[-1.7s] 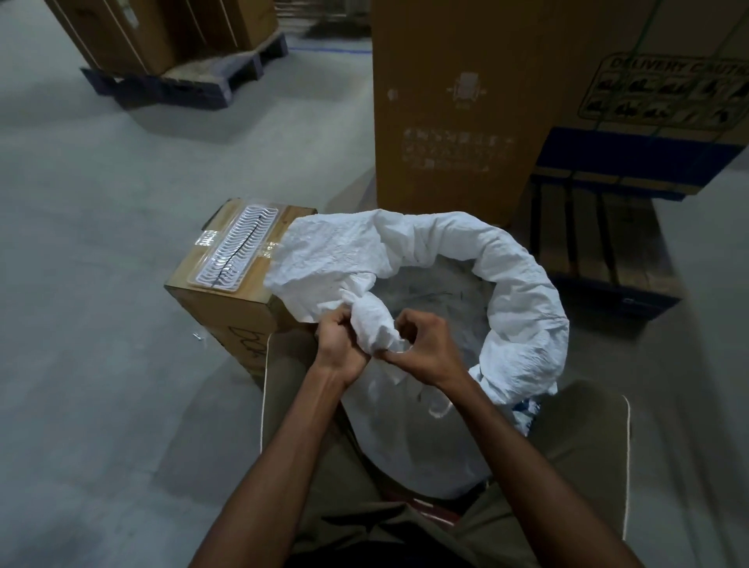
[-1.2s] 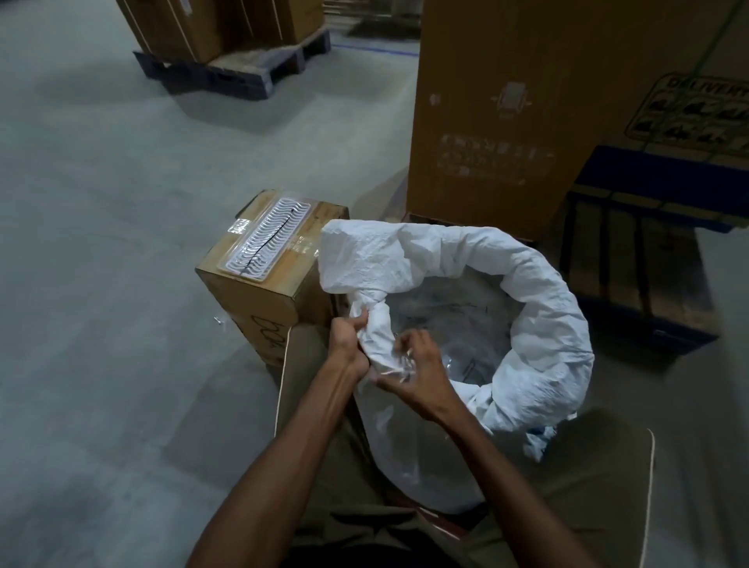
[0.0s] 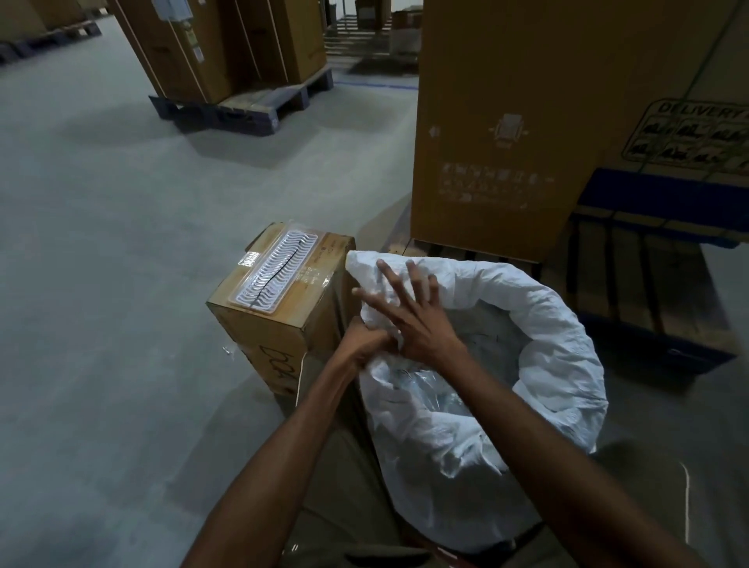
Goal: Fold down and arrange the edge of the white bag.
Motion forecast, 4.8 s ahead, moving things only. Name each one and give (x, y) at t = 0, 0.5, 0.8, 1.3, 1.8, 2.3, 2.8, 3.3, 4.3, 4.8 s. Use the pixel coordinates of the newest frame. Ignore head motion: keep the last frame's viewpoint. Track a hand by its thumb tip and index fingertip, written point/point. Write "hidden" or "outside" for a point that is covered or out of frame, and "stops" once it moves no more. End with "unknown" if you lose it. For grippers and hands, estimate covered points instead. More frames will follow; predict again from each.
white woven sack: (474, 386) (459, 394) (470, 387) (479, 392) (471, 397) (470, 394) (475, 407) (472, 409) (469, 418) (472, 425)
left hand: (397, 347)/(392, 313) (369, 362)/(354, 345) (369, 370)/(378, 348) (394, 358)/(362, 339) (382, 349)/(358, 325) (405, 346)/(403, 326) (417, 326)/(409, 301) (405, 337)/(407, 292) (433, 360)/(430, 335) (450, 356)/(454, 317)
right hand: (393, 346)/(367, 287) (430, 292)/(416, 255) (382, 346)/(348, 309) (383, 330)/(376, 312) (411, 319)/(401, 299) (438, 326)/(417, 288) (432, 325)/(427, 298) (435, 329)/(434, 305) (463, 362)/(459, 315) (488, 372)/(493, 342)

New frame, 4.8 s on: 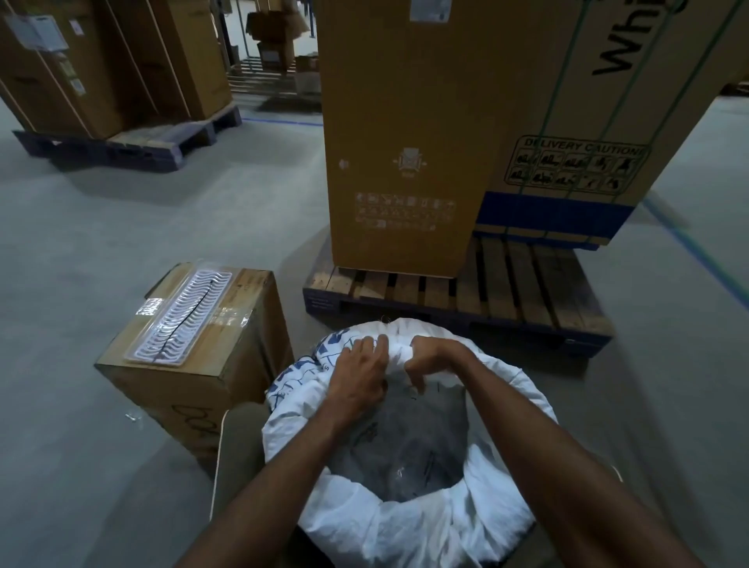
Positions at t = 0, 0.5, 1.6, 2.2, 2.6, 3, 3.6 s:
white woven sack: (410, 445) (411, 451) (404, 436) (404, 441) (402, 429) stops
left hand: (380, 379)/(380, 339) (379, 379)/(377, 336) (409, 364)/(409, 342) (423, 353)/(424, 343) (435, 363)/(452, 336) (434, 366)/(432, 352) (462, 345)/(446, 346)
right hand: (417, 388)/(419, 358) (410, 381)/(417, 363) (436, 369)/(439, 340) (444, 374)/(458, 342) (454, 380)/(458, 367) (455, 389)/(479, 374) (480, 373)/(494, 391)

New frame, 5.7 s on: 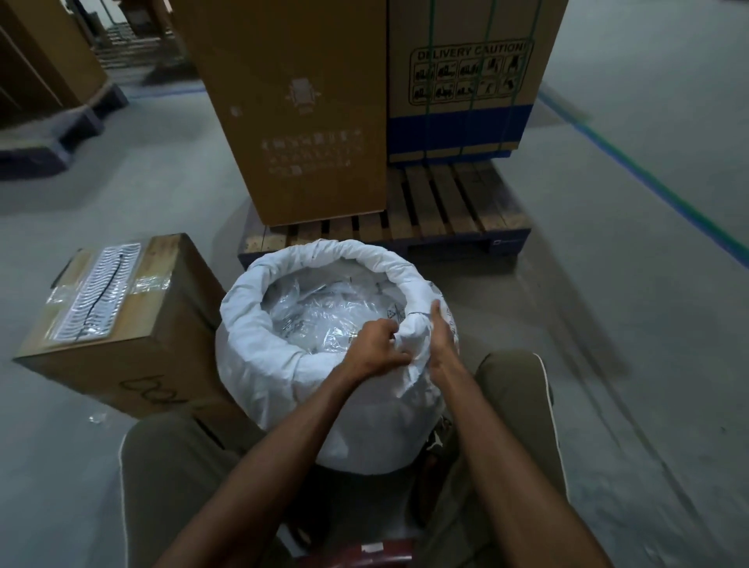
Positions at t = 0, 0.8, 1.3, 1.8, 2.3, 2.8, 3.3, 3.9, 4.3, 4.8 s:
white woven sack: (337, 349) (335, 351) (334, 352) (332, 355) (330, 356) (328, 354) (325, 352) (321, 351) (321, 349) (324, 343)
left hand: (408, 357)/(391, 349) (385, 387)/(379, 370) (356, 406)/(362, 372) (339, 388)/(344, 394) (292, 379)/(270, 388) (270, 387)/(290, 370) (263, 367)/(270, 368) (268, 355)/(241, 369) unknown
right hand: (432, 295)/(421, 322) (427, 332)/(409, 339) (414, 355)/(400, 362) (355, 398)/(352, 371) (367, 406)/(358, 394) (324, 421)/(320, 376) (326, 420)/(312, 397) (314, 418)/(306, 409) (266, 412)/(284, 388) (289, 412)/(281, 405)

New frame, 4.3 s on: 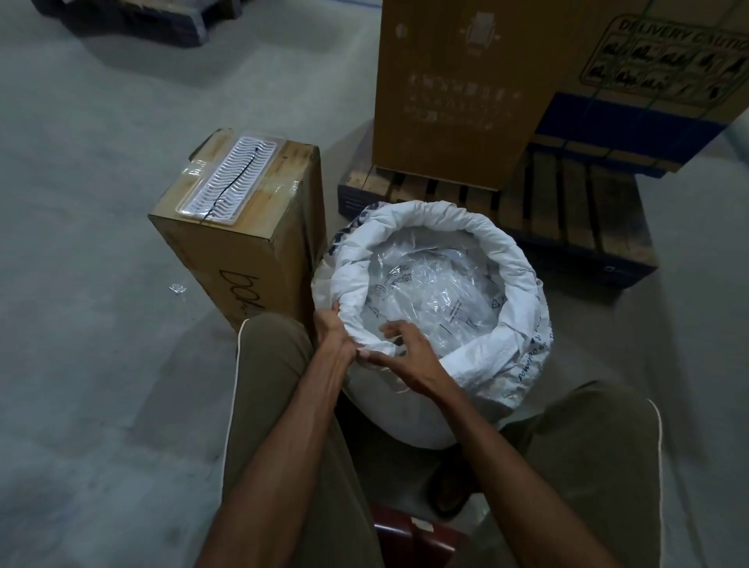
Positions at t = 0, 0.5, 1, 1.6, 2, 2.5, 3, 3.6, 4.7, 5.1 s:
white woven sack: (433, 316) (431, 310) (422, 303) (421, 302) (426, 300) (426, 290) (428, 280) (430, 285) (437, 288) (440, 296)
right hand: (363, 356)/(380, 339) (373, 362)/(371, 353) (385, 297)/(363, 259) (352, 260)/(353, 257) (378, 255)/(361, 235) (375, 240)/(360, 223) (381, 233)/(379, 229) (407, 232)/(393, 227) (424, 205)/(439, 213) (432, 196)/(437, 217)

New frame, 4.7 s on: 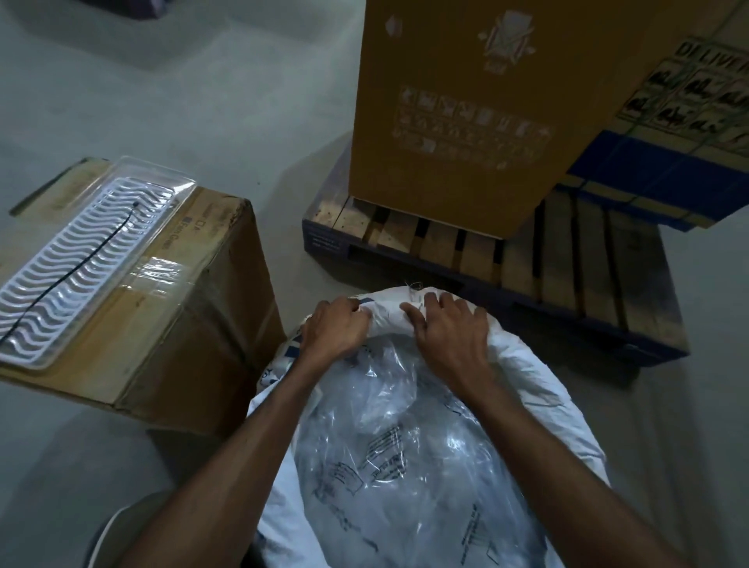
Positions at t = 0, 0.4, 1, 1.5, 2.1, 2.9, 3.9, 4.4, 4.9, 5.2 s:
white woven sack: (421, 439) (424, 448) (413, 452) (431, 459) (421, 460) (420, 475) (435, 511) (431, 532) outside outside
left hand: (365, 312)/(364, 309) (406, 341)/(405, 300) (424, 359)/(441, 299) (439, 337)/(444, 307) (494, 351)/(485, 335) (538, 371)/(512, 360) outside/(572, 536) outside outside outside
right hand: (409, 305)/(430, 308) (421, 281)/(427, 303) (467, 296)/(463, 319) (516, 332)/(513, 359) (528, 381)/(529, 389) (554, 421)/(555, 428) (588, 465)/(555, 459) (584, 526)/(569, 534) outside/(570, 562) outside

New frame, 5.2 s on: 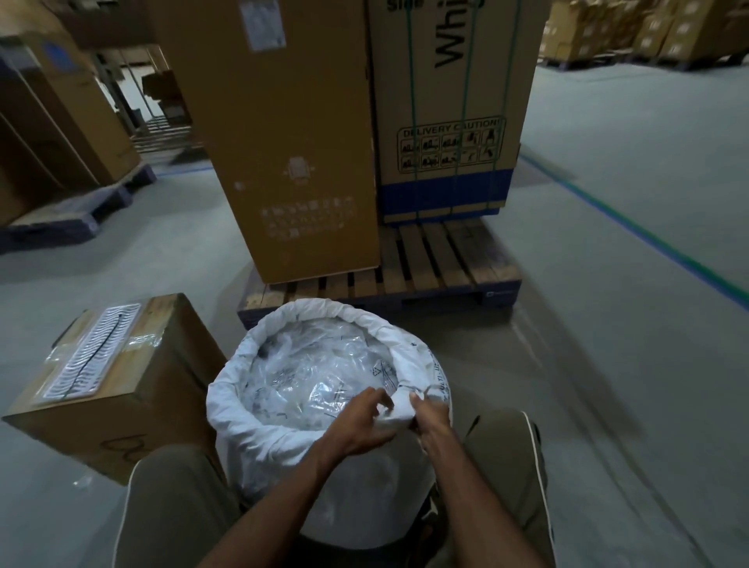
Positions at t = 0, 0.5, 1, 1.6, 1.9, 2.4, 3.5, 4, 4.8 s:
white woven sack: (330, 412) (327, 416) (323, 422) (319, 434) (320, 430) (314, 432) (312, 415) stops
left hand: (395, 433)/(388, 409) (377, 454)/(373, 443) (334, 475)/(339, 451) (332, 477)/(340, 457) (282, 440)/(244, 451) (242, 456)/(258, 449) (249, 431)/(259, 442) (229, 441)/(247, 434) (224, 431)/(236, 432)
right hand: (406, 398)/(410, 399) (382, 419)/(392, 431) (380, 412)/(395, 422) (385, 473)/(373, 459) (388, 480)/(372, 471) (323, 472)/(336, 429) (297, 483)/(294, 472) (256, 482)/(276, 452) (277, 479)/(277, 463)

